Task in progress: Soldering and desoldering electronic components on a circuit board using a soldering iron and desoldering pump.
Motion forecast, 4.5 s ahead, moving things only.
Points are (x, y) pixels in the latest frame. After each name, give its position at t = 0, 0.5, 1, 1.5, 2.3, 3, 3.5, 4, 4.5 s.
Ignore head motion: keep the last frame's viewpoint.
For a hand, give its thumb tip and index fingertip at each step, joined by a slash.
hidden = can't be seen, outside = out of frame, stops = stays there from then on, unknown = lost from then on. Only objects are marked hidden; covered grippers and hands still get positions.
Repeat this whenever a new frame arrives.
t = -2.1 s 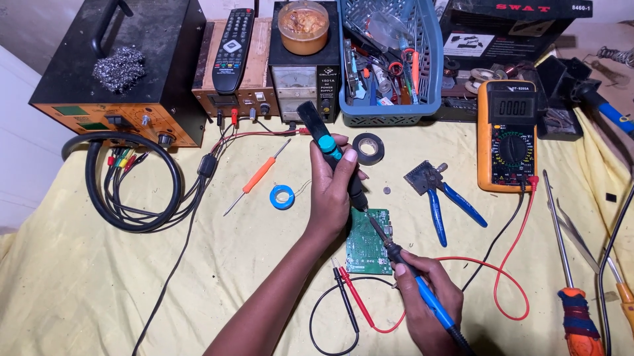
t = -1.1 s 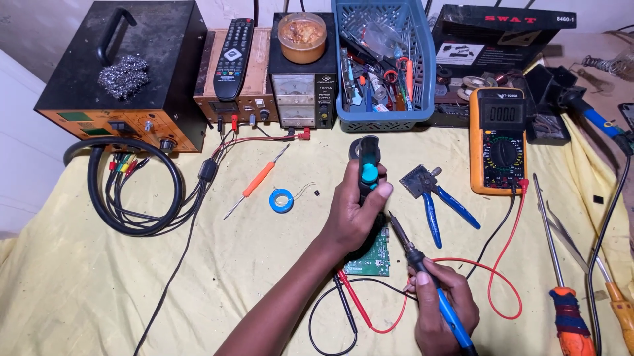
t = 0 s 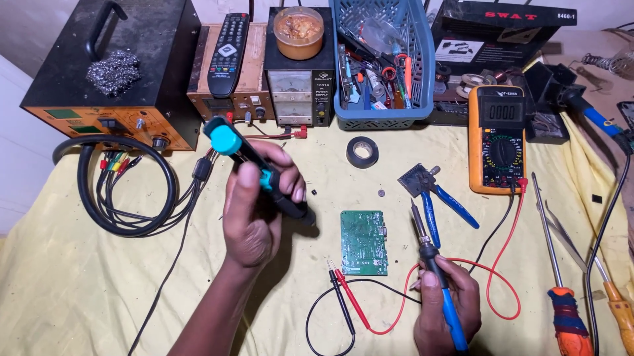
black and teal desoldering pump: (262, 174) (280, 215) (256, 237) (220, 253) stops
blue-handled soldering iron: (436, 273) (439, 275) outside outside (428, 266) (417, 262) (421, 260) (424, 265) (432, 261)
green circuit board: (364, 242) (364, 242) (364, 242) (366, 249) (372, 217) stops
left hand: (250, 167)/(280, 164) (281, 216)/(298, 199) (246, 251)/(249, 223) (372, 261)/(347, 204) (370, 229)/(357, 193) (370, 230)/(356, 194) (370, 232)/(359, 195) (372, 235)/(364, 198) (371, 236)/(366, 198)
right hand: (427, 275)/(440, 260) (437, 275)/(445, 259) outside outside (417, 265)/(423, 249) (402, 261)/(409, 243) (406, 260)/(416, 243) (412, 272)/(414, 252) (420, 260)/(426, 243)

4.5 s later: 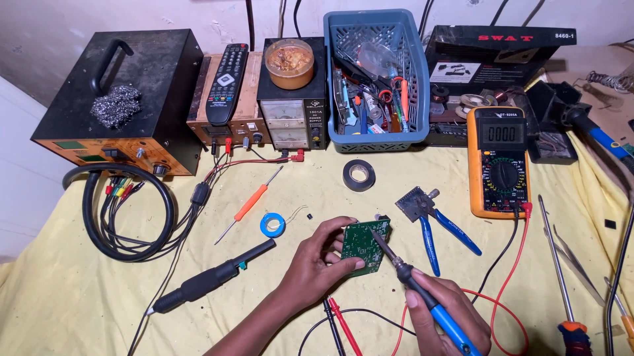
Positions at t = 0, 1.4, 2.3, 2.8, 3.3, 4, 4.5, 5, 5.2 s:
blue-handled soldering iron: (422, 293) (461, 301) (428, 316) (421, 314) (421, 313) (424, 307) (420, 306) (421, 307) (452, 313)
green circuit board: (364, 248) (360, 247) (332, 264) (334, 267) (334, 269) (337, 267) (338, 265) (338, 266) (333, 258)
left hand: (361, 263)/(356, 224) (352, 251)/(346, 206) (323, 233)/(341, 286) (331, 238)/(376, 266) (333, 239)/(375, 267) (338, 238)/(353, 283) (341, 239)/(365, 275) (339, 237)/(347, 287) (330, 231)/(352, 263)
right hand: (409, 291)/(416, 273) (461, 308)/(458, 282) (424, 316)/(421, 310) (426, 340)/(421, 299) (417, 328)/(418, 295) (413, 313)/(415, 286) (408, 311)/(405, 292) (408, 313)/(407, 290) (444, 298)/(421, 300)

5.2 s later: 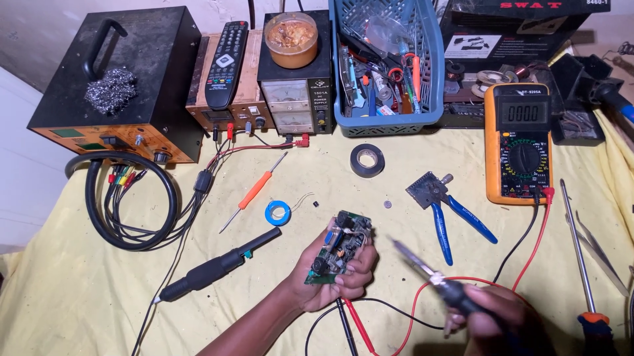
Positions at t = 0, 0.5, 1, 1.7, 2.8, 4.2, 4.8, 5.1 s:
blue-handled soldering iron: (464, 303) (437, 295) (423, 293) (418, 293) (420, 294) (419, 297) (445, 298) (439, 297)
green circuit board: (339, 248) (347, 238) (349, 241) (351, 242) stops
left hand: (336, 220)/(359, 254) (341, 226)/(342, 222) (344, 228)/(344, 226) (348, 230)/(348, 228) (352, 235)/(353, 231) (354, 235)/(354, 233) (347, 229)/(349, 227) (345, 230)/(348, 227)
right hand: (455, 287)/(431, 289) (439, 312)/(436, 282) (412, 300)/(412, 278) (406, 293)/(406, 272) (403, 293)/(408, 272) (398, 295)/(395, 273) (433, 303)/(437, 283) (431, 299)/(438, 284)

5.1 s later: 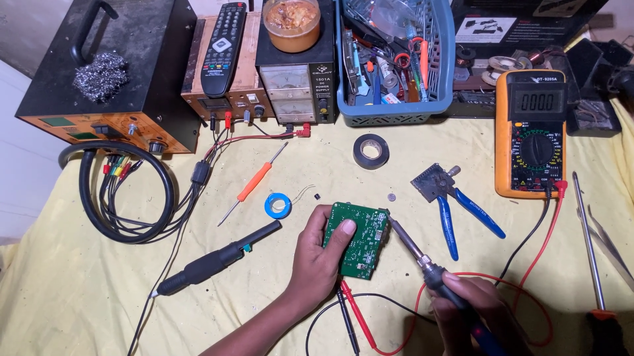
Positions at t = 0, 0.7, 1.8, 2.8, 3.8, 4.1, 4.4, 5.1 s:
blue-handled soldering iron: (448, 295) (479, 282) (467, 286) (395, 249) (443, 266) (440, 265) (436, 269) (435, 271)
green circuit board: (356, 240) (355, 226) (360, 262) (355, 259) (372, 268) stops
left hand: (349, 223)/(352, 220) (356, 233)/(355, 223) (316, 203)/(324, 198) (338, 251)/(332, 237) (373, 278)/(372, 265) (377, 281)/(378, 272) (380, 284)/(383, 275) (381, 278)/(386, 267)
right hand: (439, 296)/(446, 281) (458, 281)/(469, 270) (439, 284)/(451, 265) (366, 284)/(375, 234) (376, 299)/(421, 252) (374, 301)/(415, 249) (370, 310)/(415, 252) (369, 311)/(416, 255)

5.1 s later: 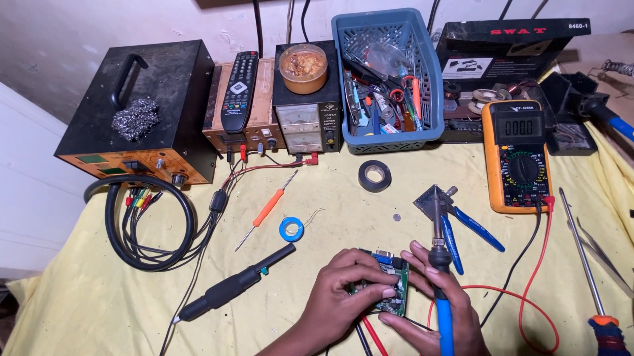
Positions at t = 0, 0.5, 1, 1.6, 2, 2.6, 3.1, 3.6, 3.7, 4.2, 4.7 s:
left hand: (393, 288)/(396, 278) (393, 287)/(395, 278) (387, 286)/(391, 277) (384, 280)/(393, 274) (387, 294)/(399, 290) (387, 307)/(400, 296) (381, 298)/(392, 287) (388, 290)/(395, 284) (388, 287)/(395, 280) (394, 291)/(396, 285) (398, 293)/(395, 291)

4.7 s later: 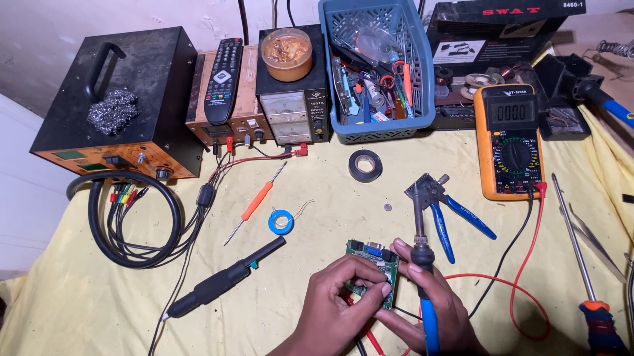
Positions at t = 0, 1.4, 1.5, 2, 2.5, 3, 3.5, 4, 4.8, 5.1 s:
blue-handled soldering iron: (425, 280) (434, 253) (437, 253) (437, 253) (438, 252) (440, 252) (445, 251) (446, 248) (444, 245) (438, 247)
green circuit board: (371, 274) (381, 283) (382, 284) (383, 283) (383, 282) (385, 283) (387, 281) (388, 278) (387, 275) (384, 275)
left hand: (387, 285)/(385, 284) (384, 284)/(384, 277) (384, 285)/(385, 278) (386, 285)/(382, 282) (383, 286)/(384, 280) (382, 284)/(386, 279) (375, 308)/(388, 273) (387, 310)/(387, 274) (384, 307)/(384, 271) (389, 305)/(383, 268)
right hand: (373, 314)/(403, 261) (384, 328)/(433, 234) (387, 328)/(436, 234) (387, 328)/(436, 236) (389, 328)/(436, 239) (395, 327)/(440, 236) (396, 320)/(446, 233) (399, 315)/(448, 233) (398, 312)/(446, 231) (392, 311)/(439, 231)

